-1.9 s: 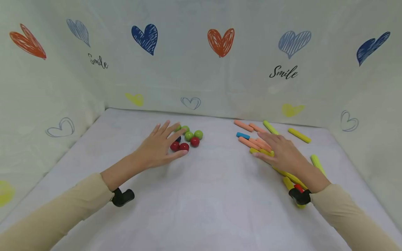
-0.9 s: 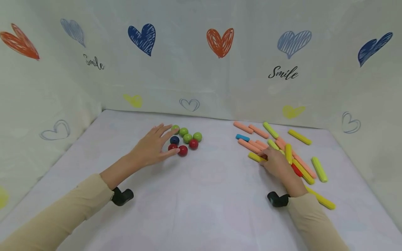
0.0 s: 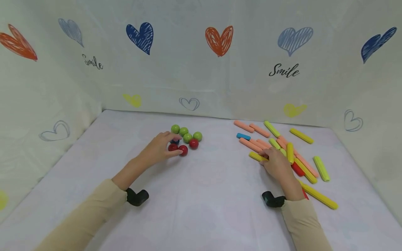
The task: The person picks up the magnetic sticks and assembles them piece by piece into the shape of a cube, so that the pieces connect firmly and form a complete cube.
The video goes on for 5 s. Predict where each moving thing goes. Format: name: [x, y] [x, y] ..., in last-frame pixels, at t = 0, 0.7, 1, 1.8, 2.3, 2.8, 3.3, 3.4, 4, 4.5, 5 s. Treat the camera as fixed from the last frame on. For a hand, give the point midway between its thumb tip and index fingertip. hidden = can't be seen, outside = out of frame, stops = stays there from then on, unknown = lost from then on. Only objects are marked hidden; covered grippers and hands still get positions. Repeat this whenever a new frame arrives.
red magnetic ball: [183, 150] [183, 150] [183, 149] [193, 163] [197, 172] stops
yellow magnetic stick: [258, 158] [258, 157] [258, 158] [259, 158] [258, 157] [258, 157] [255, 153] [252, 153] [225, 164] [217, 172] [216, 174]
left hand: [179, 146] [182, 151] [182, 151] [193, 165] [197, 174] stops
right hand: [260, 160] [260, 159] [259, 159] [260, 159] [259, 159] [260, 159] [257, 155] [253, 156] [227, 168] [217, 176] [215, 177]

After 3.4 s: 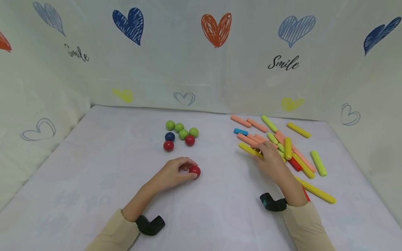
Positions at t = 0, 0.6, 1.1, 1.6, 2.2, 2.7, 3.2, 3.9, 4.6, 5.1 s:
yellow magnetic stick: [251, 150] [224, 163] [215, 171] stops
red magnetic ball: [190, 140] [190, 140] [190, 140] [190, 140] [190, 140] [190, 140] [189, 140] [188, 142] [211, 149] [234, 164]
right hand: [252, 153] [225, 166] [214, 175] [213, 176] [207, 152] [191, 140] [188, 140] [186, 144] [210, 151] [233, 166]

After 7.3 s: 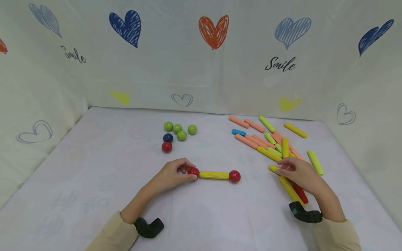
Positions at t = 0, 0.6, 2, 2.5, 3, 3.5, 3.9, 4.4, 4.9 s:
yellow magnetic stick: [277, 170] [281, 173] [281, 162] [260, 158] [238, 154] [234, 153] [233, 157] [232, 159] [231, 160]
right hand: [276, 170] [282, 176] [281, 167] [258, 159] [237, 156] [233, 153] [231, 157] [230, 161] [229, 161]

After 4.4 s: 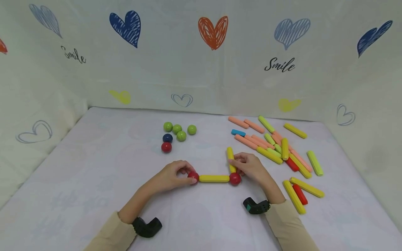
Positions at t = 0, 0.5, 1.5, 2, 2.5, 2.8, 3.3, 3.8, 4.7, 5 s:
green magnetic ball: [181, 136] [181, 136] [182, 136] [182, 136] [182, 136] [189, 135] [212, 137] [225, 142] [228, 144] [228, 144]
left hand: [193, 179] [189, 173] [178, 133] [179, 136] [181, 136] [186, 135] [210, 138] [224, 142] [218, 150] [203, 168]

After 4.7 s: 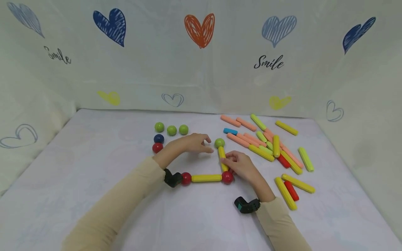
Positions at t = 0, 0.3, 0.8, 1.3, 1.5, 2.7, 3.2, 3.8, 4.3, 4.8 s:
yellow magnetic stick: [276, 146] [276, 146] [276, 146] [276, 146] [276, 146] [275, 149] [250, 137] [204, 136] [203, 145] [204, 146]
left hand: [210, 149] [194, 168] [187, 184] stops
right hand: [222, 160] [222, 158] [224, 160] [226, 163] [227, 162] [276, 153] [250, 140] [206, 139] [204, 146] [206, 146]

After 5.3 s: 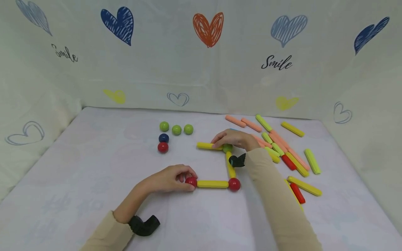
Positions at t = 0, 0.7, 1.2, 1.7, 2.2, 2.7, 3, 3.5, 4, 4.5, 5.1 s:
green magnetic ball: [188, 129] [188, 129] [189, 130] [189, 129] [188, 128] [186, 134] [186, 147] [188, 147] stops
left hand: [192, 186] [185, 144] [186, 128] [188, 129] [187, 129] [184, 134] [184, 146] [187, 148] [185, 148] [187, 186] [189, 188]
right hand: [211, 146] [210, 147] [211, 146] [211, 147] [211, 147] [211, 147] [210, 146] [209, 147] [208, 147] [213, 143] [252, 146]

